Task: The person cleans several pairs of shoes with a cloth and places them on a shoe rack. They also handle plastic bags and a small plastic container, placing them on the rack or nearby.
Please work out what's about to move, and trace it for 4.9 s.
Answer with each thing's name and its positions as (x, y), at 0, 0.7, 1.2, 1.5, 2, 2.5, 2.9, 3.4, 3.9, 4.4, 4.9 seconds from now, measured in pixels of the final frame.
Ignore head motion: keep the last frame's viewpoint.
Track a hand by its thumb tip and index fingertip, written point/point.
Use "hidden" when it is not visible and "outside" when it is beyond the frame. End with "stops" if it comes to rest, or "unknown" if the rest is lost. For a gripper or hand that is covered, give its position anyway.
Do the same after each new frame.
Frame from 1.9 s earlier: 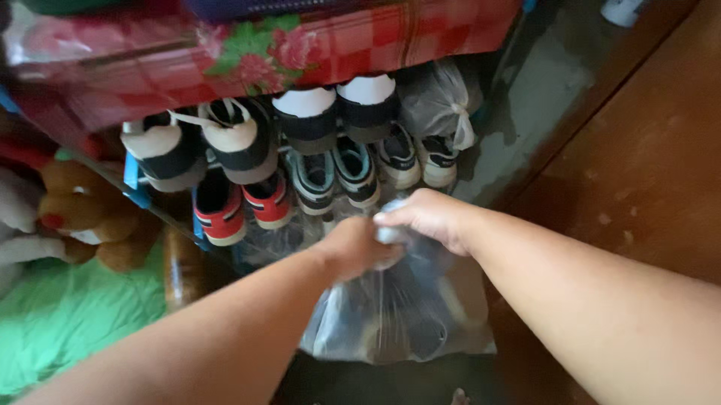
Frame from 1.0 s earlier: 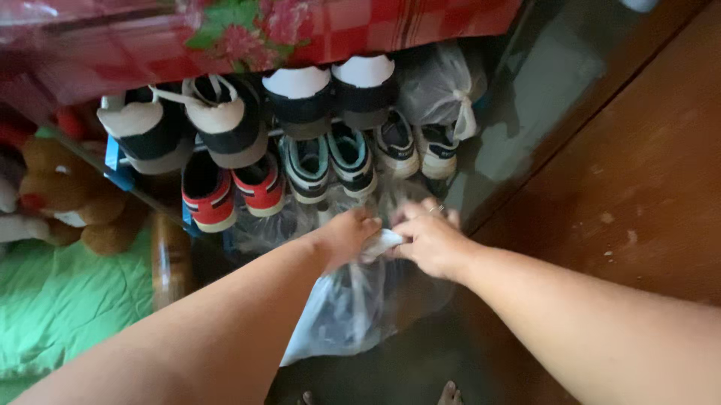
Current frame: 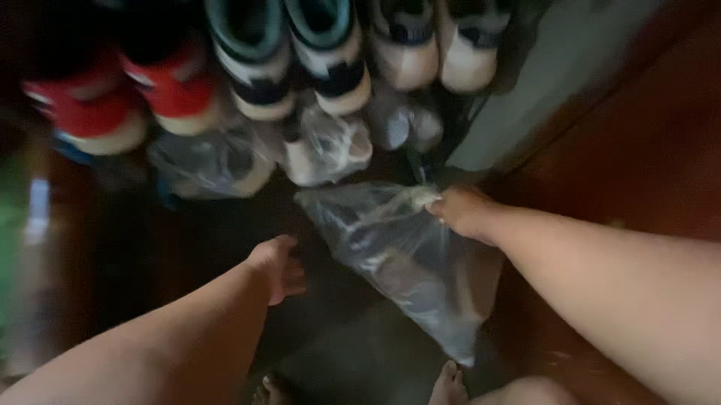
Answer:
clear plastic bag of dark shoes: (411, 259) (385, 228) (368, 201) (364, 173) (363, 177) (370, 172) (352, 166) (351, 174) hidden hidden hidden
left hand: (293, 236)/(291, 244) (359, 256)/(339, 253) (318, 212)/(312, 211) (316, 209)/(339, 200) (342, 189)/(341, 182) (346, 197)/(334, 192) (350, 195)/(338, 190) (352, 230)/(343, 230) (295, 256)/(292, 253) outside outside
right hand: (429, 205)/(443, 220) (419, 196)/(415, 201) (409, 180)/(400, 176) (408, 149)/(393, 144) (385, 164)/(381, 164) (382, 190)/(390, 182) (375, 201)/(376, 192) (368, 199)/(366, 191) (320, 207)/(318, 205) outside unknown

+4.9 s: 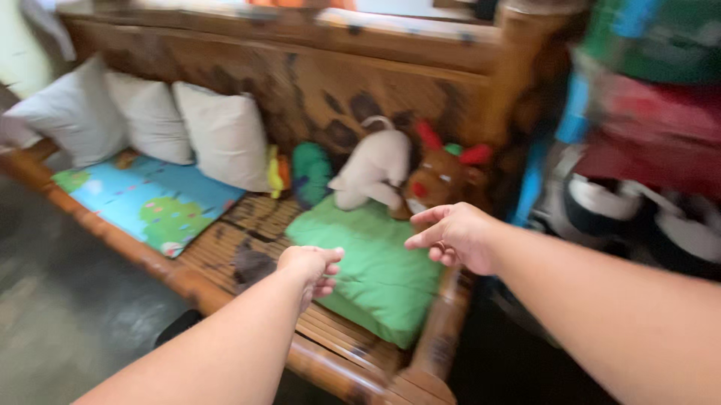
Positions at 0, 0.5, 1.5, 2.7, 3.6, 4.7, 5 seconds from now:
brown cleaning cloth: (252, 268) (252, 268) (254, 262) (313, 333) (391, 284) (411, 349) (418, 344)
left hand: (336, 259)/(331, 258) (187, 263)/(190, 267) (187, 246)/(194, 243) (227, 302)/(234, 301) (356, 301)/(361, 301) (395, 330)/(408, 342) (390, 392)/(429, 392)
right hand: (418, 239)/(416, 227) (211, 222)/(224, 213) (246, 240)/(266, 225) (285, 349)/(300, 341) (329, 332)/(329, 318) outside outside

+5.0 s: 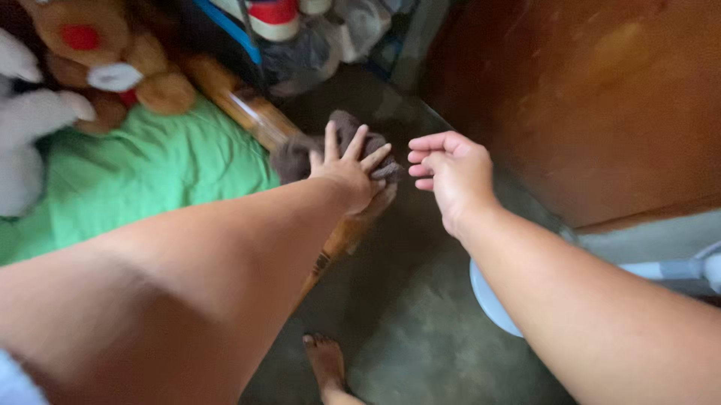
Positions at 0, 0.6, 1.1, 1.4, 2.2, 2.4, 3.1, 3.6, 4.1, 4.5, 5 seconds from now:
brown cleaning cloth: (332, 152) (298, 293) outside outside outside outside hidden hidden outside outside outside
left hand: (376, 194)/(389, 153) (269, 271)/(279, 259) outside outside outside outside unknown
right hand: (427, 161)/(416, 149) (285, 236)/(284, 228) outside outside outside outside unknown

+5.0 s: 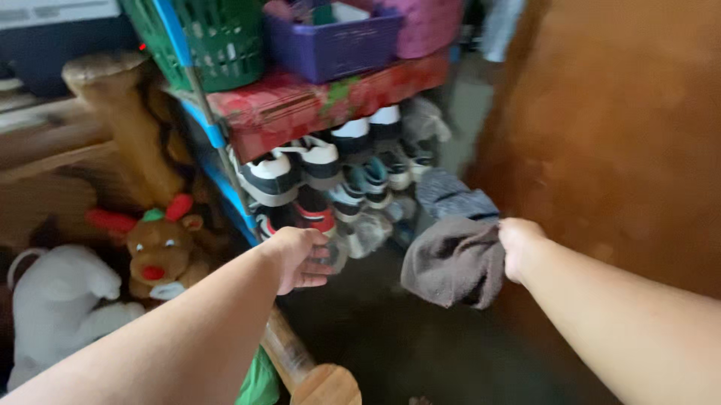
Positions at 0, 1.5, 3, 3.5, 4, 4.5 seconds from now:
brown cleaning cloth: (453, 264) (460, 192) (536, 182) (533, 185) (488, 195) (344, 311)
gray knit slipper: (444, 195) (418, 147) (430, 143) (430, 143) (430, 143) hidden
gray knit slipper: (471, 208) (425, 153) (439, 147) (439, 147) (439, 147) hidden
left hand: (324, 238)/(326, 241) (297, 218)/(302, 223) (337, 240)/(337, 244) (348, 240)/(348, 245) (338, 248)/(335, 252) outside
right hand: (495, 223)/(478, 226) (444, 156)/(439, 165) (511, 169)/(504, 166) (509, 173)/(501, 170) (460, 181)/(457, 181) (274, 321)/(278, 306)

